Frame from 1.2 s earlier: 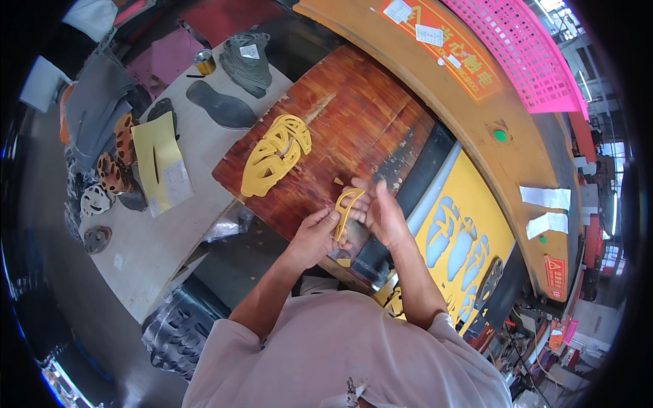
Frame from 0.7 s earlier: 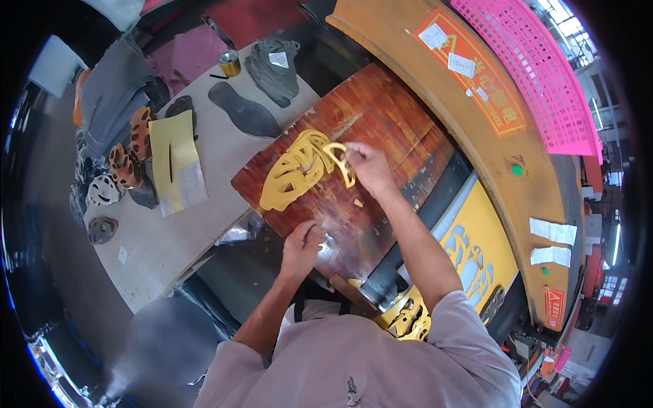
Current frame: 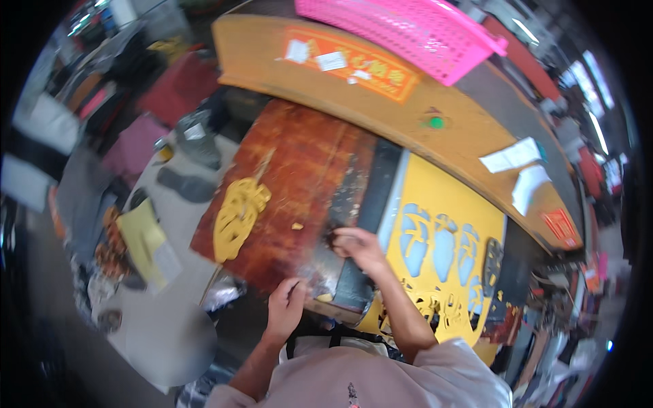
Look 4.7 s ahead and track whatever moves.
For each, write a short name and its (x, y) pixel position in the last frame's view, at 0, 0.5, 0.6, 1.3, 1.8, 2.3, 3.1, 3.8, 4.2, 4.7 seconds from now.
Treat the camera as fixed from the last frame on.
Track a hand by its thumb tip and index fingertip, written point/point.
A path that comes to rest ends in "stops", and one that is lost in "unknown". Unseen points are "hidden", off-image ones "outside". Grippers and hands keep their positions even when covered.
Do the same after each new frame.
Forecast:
round metal lid: (161, 145) (161, 145) (161, 145) (162, 145) (172, 137) (217, 179) (157, 135) (152, 139) hidden hidden
left hand: (301, 287)/(306, 282) outside outside (116, 233)/(130, 217) (155, 167)/(157, 164) (171, 149)/(173, 153) (147, 174)/(151, 184) (187, 250)/(191, 256) (323, 282)/(324, 283) (313, 313)/(313, 316)
right hand: (340, 239)/(335, 234) (299, 237)/(294, 237) (260, 209)/(258, 210) (163, 148)/(174, 145) (188, 145)/(190, 150) (234, 195)/(235, 204) (170, 148)/(178, 149) (199, 199)/(203, 200) (401, 299)/(398, 296) (321, 332)/(320, 325)

